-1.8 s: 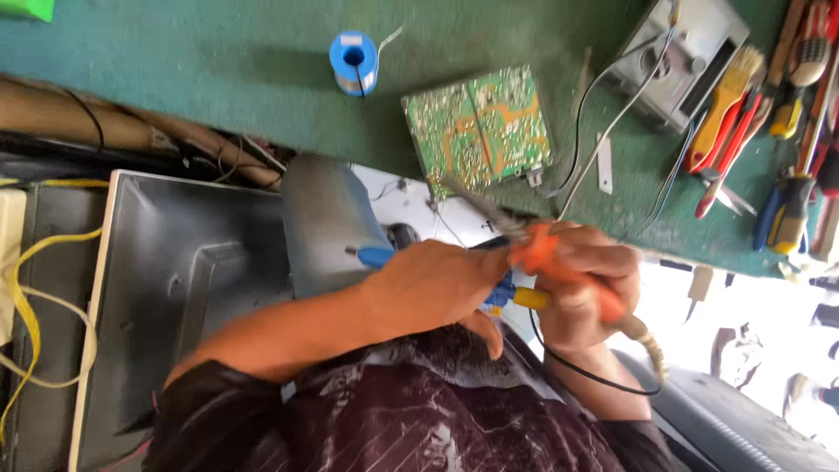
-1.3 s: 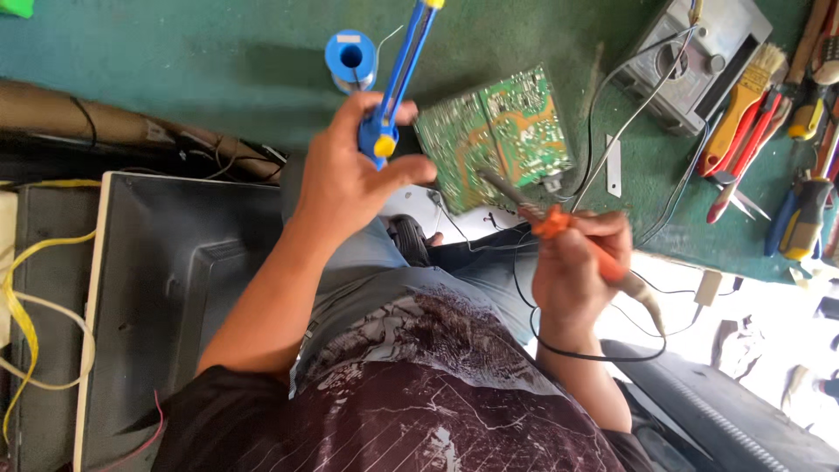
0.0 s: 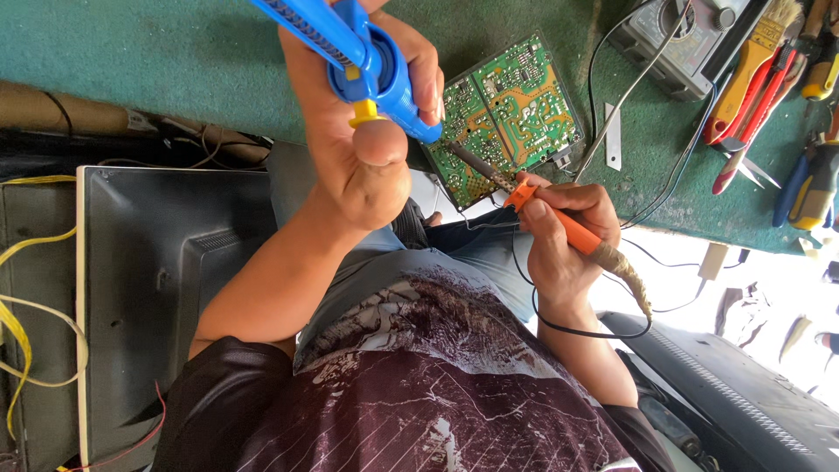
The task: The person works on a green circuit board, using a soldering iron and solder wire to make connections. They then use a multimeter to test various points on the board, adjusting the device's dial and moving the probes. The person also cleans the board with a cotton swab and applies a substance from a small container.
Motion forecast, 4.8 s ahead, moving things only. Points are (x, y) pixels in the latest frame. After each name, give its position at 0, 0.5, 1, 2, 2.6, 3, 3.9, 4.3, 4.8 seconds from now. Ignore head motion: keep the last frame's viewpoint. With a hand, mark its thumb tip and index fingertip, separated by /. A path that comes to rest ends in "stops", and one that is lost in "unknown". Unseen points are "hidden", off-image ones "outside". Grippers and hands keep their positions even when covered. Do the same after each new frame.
orange soldering iron: (535, 203) (535, 202) (533, 200) (558, 268) (598, 266) (608, 248) (586, 216) (535, 226) (585, 210)
blue desoldering pump: (362, 66) (397, 67) (428, 80) (446, 274) outside (182, 37) stops
blue spool of solder wire: (316, 37) (316, 37) (316, 37) (316, 37) (316, 37) (323, 35) (382, 188) (431, 222) (354, 123)
left hand: (383, 139)/(374, 4) (402, 138)/outside (418, 145)/(419, 11) (495, 353)/(486, 264) outside (362, 74)/(314, 2) (436, 230)/(425, 179) (460, 252)/(463, 202) (426, 165)/(401, 117)
right hand: (542, 200)/(547, 204) (542, 199)/(546, 203) (541, 199)/(544, 203) (605, 305)/(593, 277) (639, 296)/(636, 293) (627, 280)/(637, 263) (522, 252)/(574, 249) (484, 260)/(530, 249) (568, 237)/(581, 231)

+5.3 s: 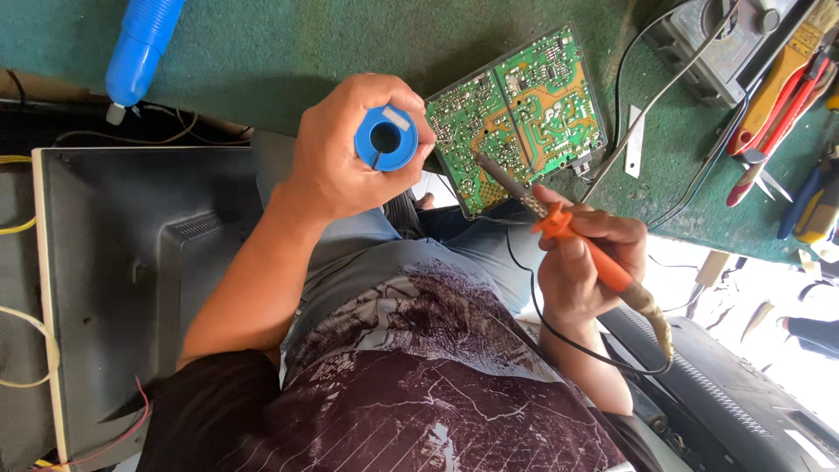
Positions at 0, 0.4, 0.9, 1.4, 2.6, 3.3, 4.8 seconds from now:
orange soldering iron: (564, 228) (553, 220) (551, 219) (551, 220) (549, 221) (592, 232) outside
blue spool of solder wire: (385, 139) (387, 141) (390, 143) (388, 141) (387, 137) (358, 109) outside
left hand: (428, 139)/(413, 111) (431, 139)/(416, 115) (431, 141)/(417, 114) (432, 140)/(415, 113) (430, 132)/(412, 110) (409, 105)/(375, 74) (391, 70)/(377, 47)
right hand: (578, 238)/(586, 232) (567, 227)/(571, 222) (565, 227)/(570, 222) (565, 226)/(568, 222) (561, 228)/(565, 223) (607, 243)/(614, 238) outside

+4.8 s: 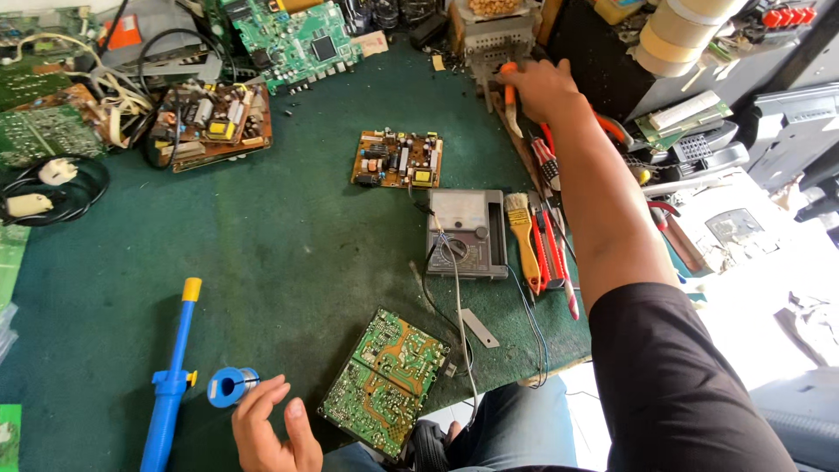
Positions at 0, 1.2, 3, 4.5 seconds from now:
green circuit board: (385, 382) (385, 382) (385, 382) (377, 347)
left hand: (292, 398)/(285, 388) (364, 414)/(339, 363) (384, 463)/(390, 456) (390, 408)/(336, 359)
right hand: (537, 97)/(500, 77) (471, 370)/(472, 344) (584, 429)/(579, 414) (403, 384)/(398, 383)

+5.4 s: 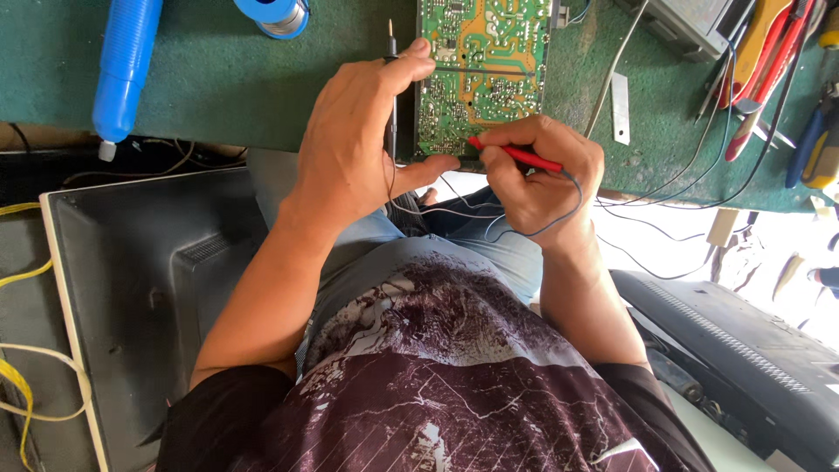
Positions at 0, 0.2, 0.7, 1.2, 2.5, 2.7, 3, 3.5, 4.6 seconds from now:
red multimeter probe: (515, 155) (519, 153) (515, 151) (534, 150) (534, 132) (537, 130) (541, 129) (539, 127) (505, 133)
right hand: (492, 145)/(486, 141) (498, 142)/(487, 140) (497, 139)/(489, 139) (513, 139)/(503, 137) (519, 123)/(506, 119) (522, 123)/(508, 118) (524, 123)/(509, 117) (517, 119)/(506, 113) (491, 123)/(478, 117)

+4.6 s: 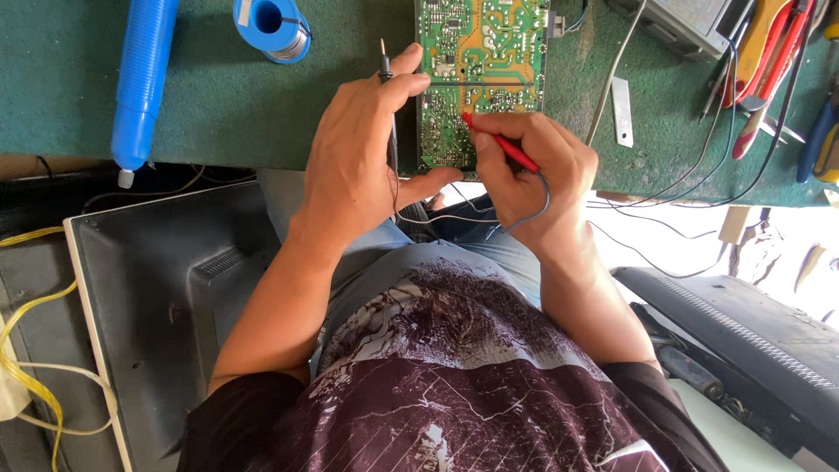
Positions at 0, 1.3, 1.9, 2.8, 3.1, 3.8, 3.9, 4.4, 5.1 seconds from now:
red multimeter probe: (502, 143) (533, 171) (536, 167) (513, 162) (516, 165) (519, 167) (517, 169) (507, 172) (490, 171)
right hand: (488, 133)/(476, 128) (513, 157)/(508, 155) (517, 156)/(514, 154) (491, 152)/(487, 151) (493, 154)/(486, 154) (498, 159)/(492, 158) (496, 161)/(490, 159) (483, 162)/(479, 159) (467, 161)/(463, 157)

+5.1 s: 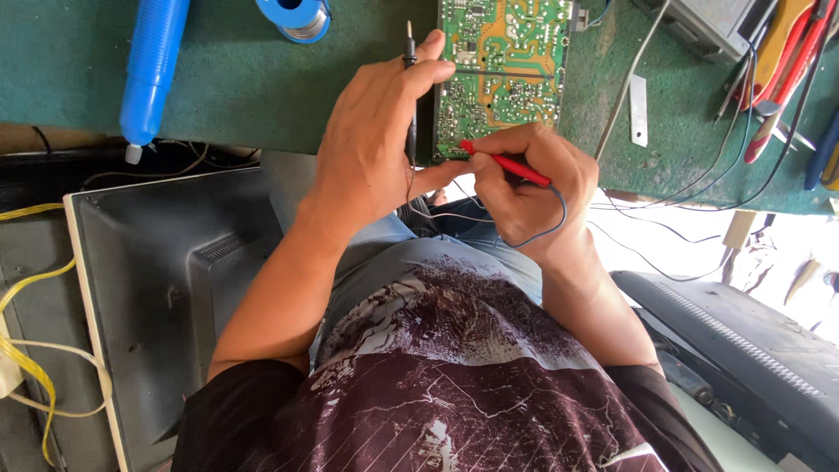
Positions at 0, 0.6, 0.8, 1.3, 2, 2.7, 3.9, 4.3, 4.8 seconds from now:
green circuit board: (502, 72) (499, 75) (499, 75) (500, 77) (514, 70) (481, 76) (500, 71) stops
red multimeter probe: (506, 164) (502, 164) (504, 156) (500, 158) (509, 260) hidden hidden hidden hidden
black multimeter probe: (410, 89) (411, 94) (412, 95) (413, 97) (414, 90) (388, 94) (406, 94) stops
red and white toothbrush: (779, 109) (779, 109) (779, 109) (779, 109) (779, 109) (804, 117) (501, 176) (547, 96) (552, 153)
left hand: (479, 164)/(447, 71) (479, 162)/(446, 74) (480, 160)/(447, 75) (480, 162)/(447, 76) (477, 161)/(450, 68) (456, 160)/(422, 70) (464, 159)/(441, 50) (467, 154)/(441, 46) (469, 158)/(441, 64)
right hand: (484, 153)/(479, 149) (481, 151)/(476, 147) (481, 144)/(475, 142) (482, 149)/(475, 144) (546, 252)/(527, 240) (806, 142)/(811, 100) (552, 181)/(535, 169) (564, 125)/(547, 115) (576, 165)/(560, 146)

